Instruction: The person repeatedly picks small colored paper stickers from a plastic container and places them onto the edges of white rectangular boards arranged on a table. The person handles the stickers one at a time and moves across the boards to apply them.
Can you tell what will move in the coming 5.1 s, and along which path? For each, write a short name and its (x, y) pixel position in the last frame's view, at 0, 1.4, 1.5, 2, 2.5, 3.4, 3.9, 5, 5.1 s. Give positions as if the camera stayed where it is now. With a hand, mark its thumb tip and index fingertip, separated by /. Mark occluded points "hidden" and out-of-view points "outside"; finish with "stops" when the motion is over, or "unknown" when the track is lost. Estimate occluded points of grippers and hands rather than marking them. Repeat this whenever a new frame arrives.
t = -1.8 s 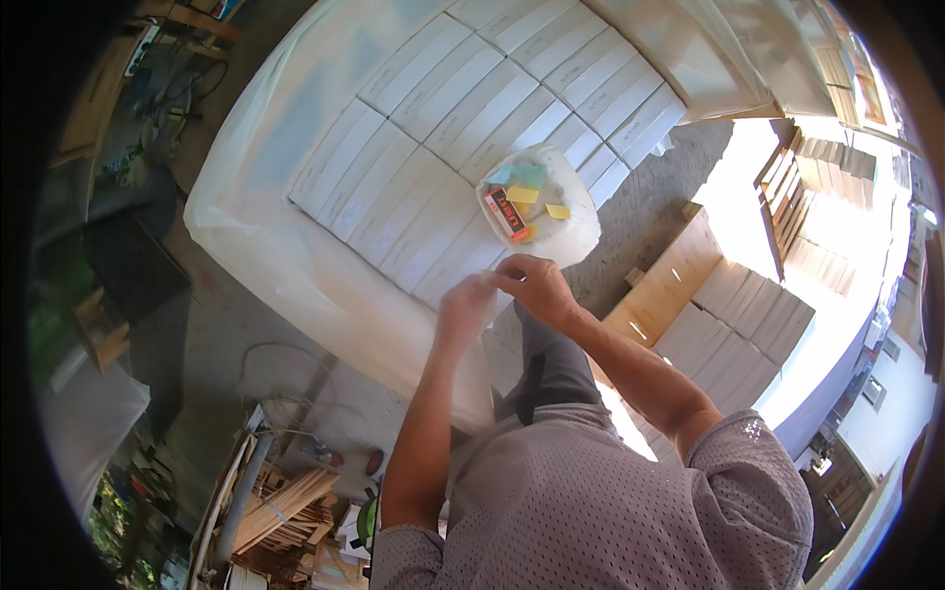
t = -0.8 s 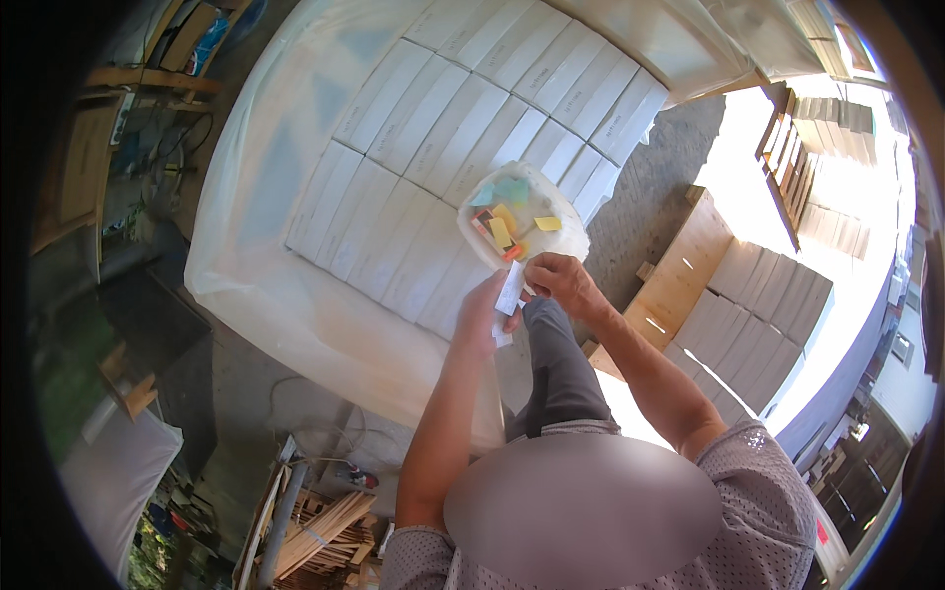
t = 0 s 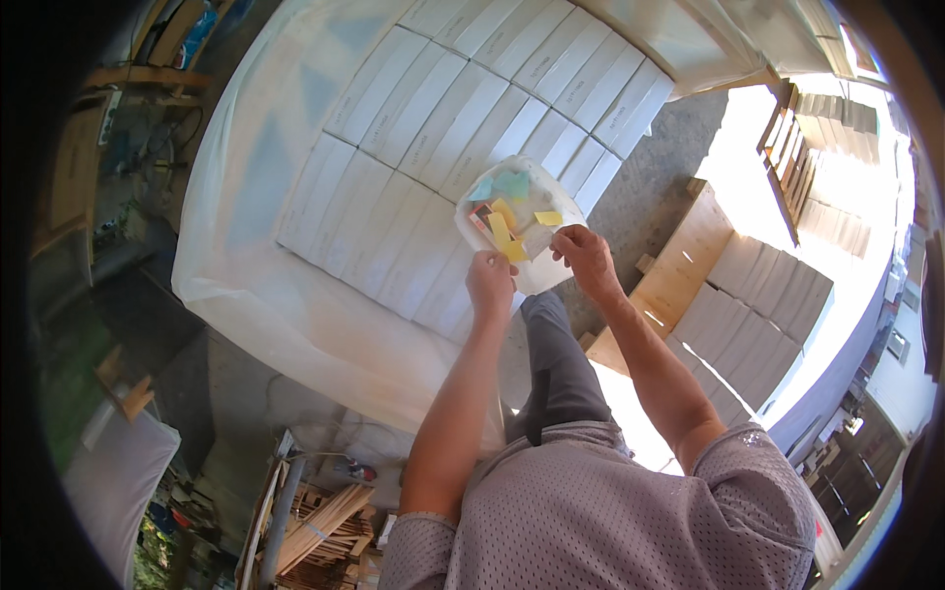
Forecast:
small stack of white labels: hidden hidden hidden hidden hidden hidden (429, 273) (502, 382) (502, 386)
white sticker label: (543, 258) (395, 265) (386, 261) (311, 239) (302, 238) (296, 230) (296, 230) hidden hidden
yellow backing paper: (511, 249) (511, 213) stops
left hand: (502, 255)/(501, 254) (414, 267)/(423, 267) (401, 263)/(408, 263) (315, 248)/(317, 251) (306, 244)/(311, 250) (320, 254)/(326, 263) (414, 254)/(434, 256) (484, 341)/(506, 340) (488, 348)/(506, 347)
right hand: (559, 239)/(555, 246) (423, 235)/(426, 241) (411, 232)/(415, 236) (331, 225)/(338, 223) (321, 223)/(327, 223) (310, 199)/(316, 193) (432, 265)/(435, 249) (515, 328)/(513, 326) (513, 337)/(513, 335)

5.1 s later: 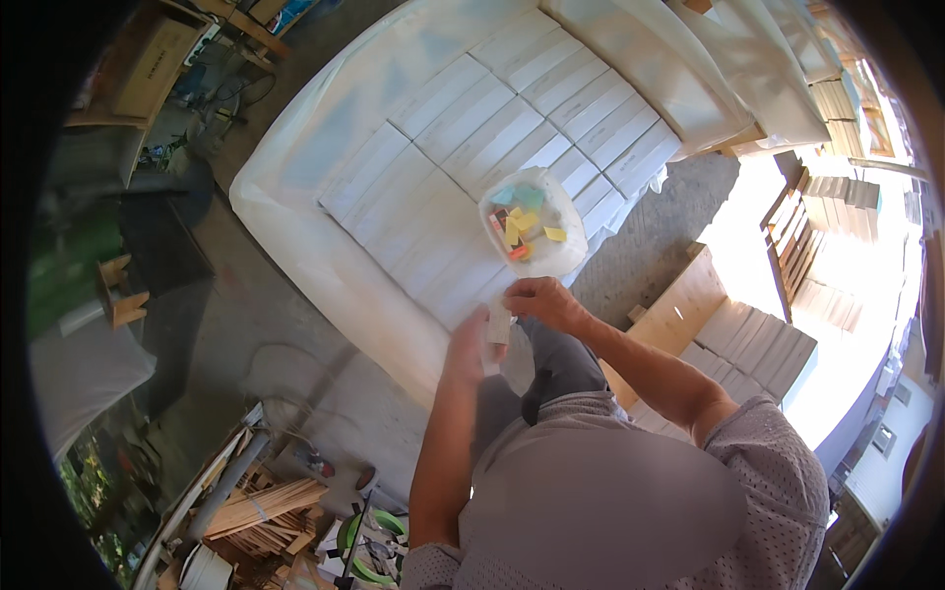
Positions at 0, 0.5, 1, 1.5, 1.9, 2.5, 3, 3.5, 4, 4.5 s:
small stack of white labels: (490, 347) (463, 386) (497, 373) (571, 335) (572, 339) hidden hidden hidden hidden hidden
white sticker label: (499, 322) (458, 394) (499, 379) (604, 329) (611, 339) (575, 365) (557, 380) (582, 353) (652, 258) (609, 170)
yellow backing paper: hidden hidden hidden hidden hidden hidden hidden hidden (624, 268) (542, 244)
left hand: (486, 308)/(501, 313) (465, 358)/(472, 361) (497, 351)/(501, 353) (570, 316)/(572, 319) (575, 318)/(574, 321) (563, 342)/(551, 342) (534, 340)/(539, 340) (562, 330)/(553, 327) (608, 261)/(603, 255) (542, 254)/(538, 254)
right hand: (510, 299)/(509, 302) (488, 349)/(480, 356) (517, 339)/(508, 347) (591, 308)/(583, 314) (599, 311)/(591, 319) (564, 342)/(575, 333) (564, 345)/(561, 332) (579, 324)/(576, 318) (625, 252)/(620, 257) (614, 178)/(610, 186)

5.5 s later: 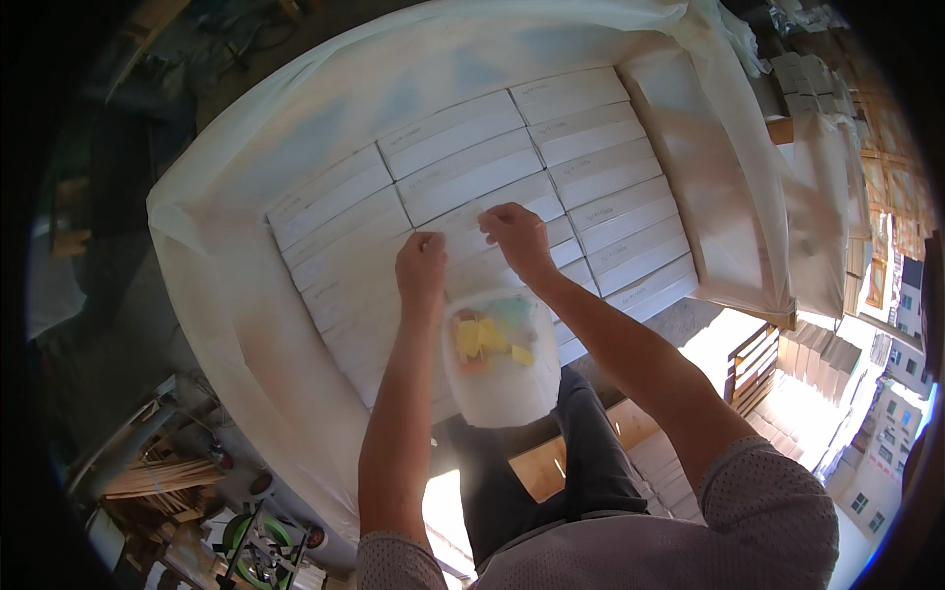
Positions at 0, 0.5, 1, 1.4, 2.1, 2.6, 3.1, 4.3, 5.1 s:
small stack of white labels: hidden hidden hidden hidden (453, 298) (501, 352) (520, 373) (521, 390) hidden
white sticker label: (462, 236) (415, 161) stops
white sticker label: hidden hidden hidden hidden hidden (504, 330) (523, 350) (533, 365) (529, 365)
left hand: (439, 237)/(441, 245) (397, 165)/(396, 171) (401, 162)/(395, 167) (399, 160)/(387, 172) (440, 250)/(467, 262) (491, 302)/(526, 319) (512, 325)/(547, 344) (531, 352)/(530, 364) (522, 361)/(522, 374)
right hand: (485, 220)/(486, 223) (432, 152)/(439, 157) (431, 151)/(440, 154) (435, 159)/(436, 150) (473, 282)/(467, 262) (512, 328)/(513, 322) (537, 344)/(531, 342) (546, 350)/(539, 356) (544, 354)/(536, 359)

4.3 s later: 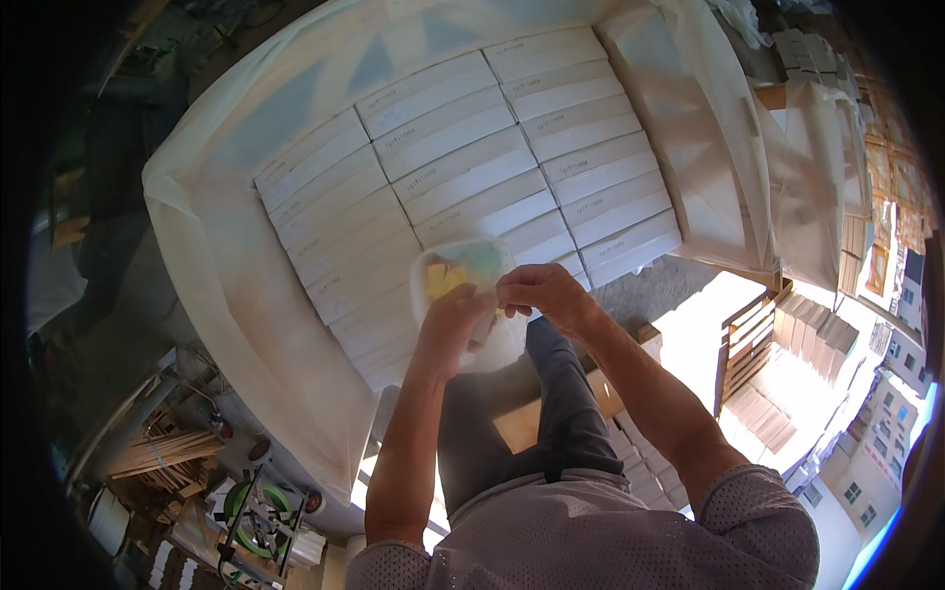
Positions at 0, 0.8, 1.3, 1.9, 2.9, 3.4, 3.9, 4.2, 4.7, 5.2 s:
white sticker label: (492, 305) (487, 306) (488, 299) (483, 300) (491, 308) (502, 241) (477, 239) (440, 197) (417, 160) (418, 158)
yellow backing paper: hidden hidden hidden hidden (498, 319) (456, 290) (459, 286) stops
left hand: (488, 292)/(489, 305) (480, 301)/(482, 315) (489, 301)/(480, 304) (471, 291)/(475, 295) (472, 297)/(473, 298) (455, 295)/(445, 296) (456, 257)/(457, 262) (419, 202)/(420, 206) (400, 163)/(396, 165) (405, 166)/(396, 170)
right hand: (504, 290)/(499, 298) (502, 294)/(496, 301) (496, 295)/(498, 294) (495, 297)/(495, 286) (488, 292)/(487, 292) (521, 238)/(523, 240) (495, 233)/(499, 233) (457, 185)/(461, 188) (432, 156)/(436, 163) (437, 153)/(444, 160)

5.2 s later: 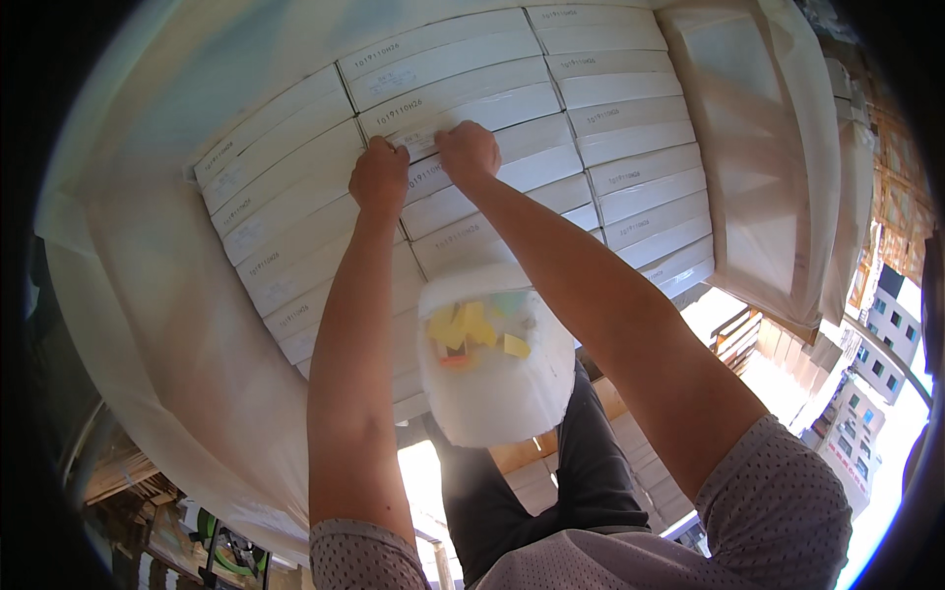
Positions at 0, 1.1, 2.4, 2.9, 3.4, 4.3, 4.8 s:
small stack of white labels: hidden (443, 376) (541, 480) (543, 481) hidden hidden hidden
left hand: (400, 151)/(386, 155) (415, 318)/(465, 324) (559, 436)/(556, 435) (564, 437)/(559, 441) (559, 441)/(552, 443) (539, 435)/(540, 438) (548, 438)/(541, 427)
right hand: (445, 137)/(453, 146) (484, 363)/(474, 334) (597, 427)/(575, 423) (591, 434)/(579, 434) (587, 435)/(577, 432) (583, 440)/(577, 422) (573, 433)/(571, 419)

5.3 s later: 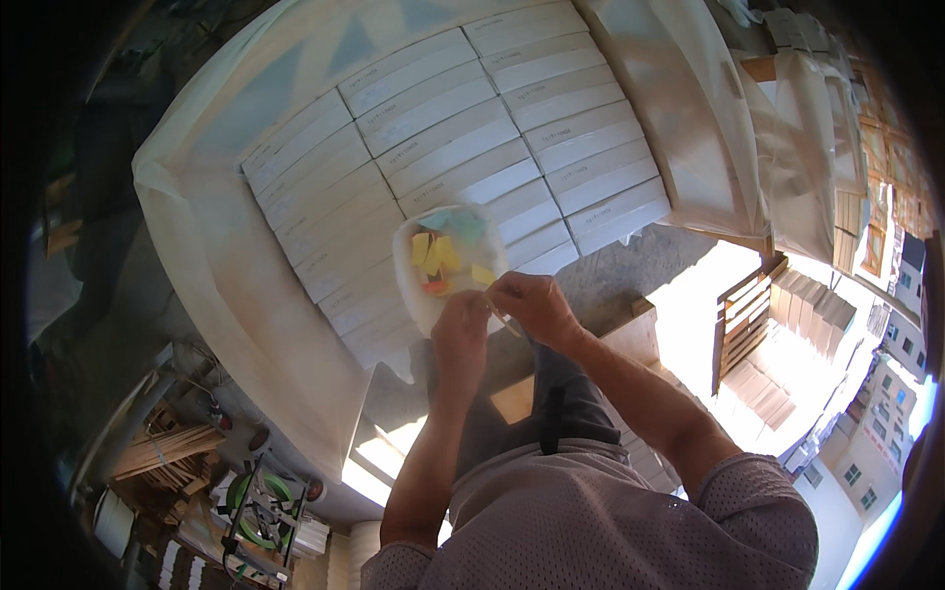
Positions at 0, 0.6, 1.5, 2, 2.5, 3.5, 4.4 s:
translucent plastic container: (450, 268) (450, 268) (450, 268) (450, 268) (450, 268) (450, 268) (549, 168)
white sticker label: (499, 313) (515, 236) (448, 190) (426, 186) (428, 179) (424, 174) hidden
yellow backing paper: (503, 320) (447, 283) (449, 257) (449, 257) (449, 257) (449, 257) hidden
left hand: (480, 301)/(481, 296) (438, 286)/(433, 285) (428, 208)/(430, 211) (409, 185)/(408, 192) (416, 182)/(407, 188) (402, 180)/(399, 194) (406, 310)/(421, 324)
right hand: (492, 297)/(493, 298) (531, 234)/(531, 234) (472, 188)/(468, 184) (446, 182)/(443, 178) (443, 181)/(443, 176) (448, 158)/(452, 162) (591, 198)/(581, 204)

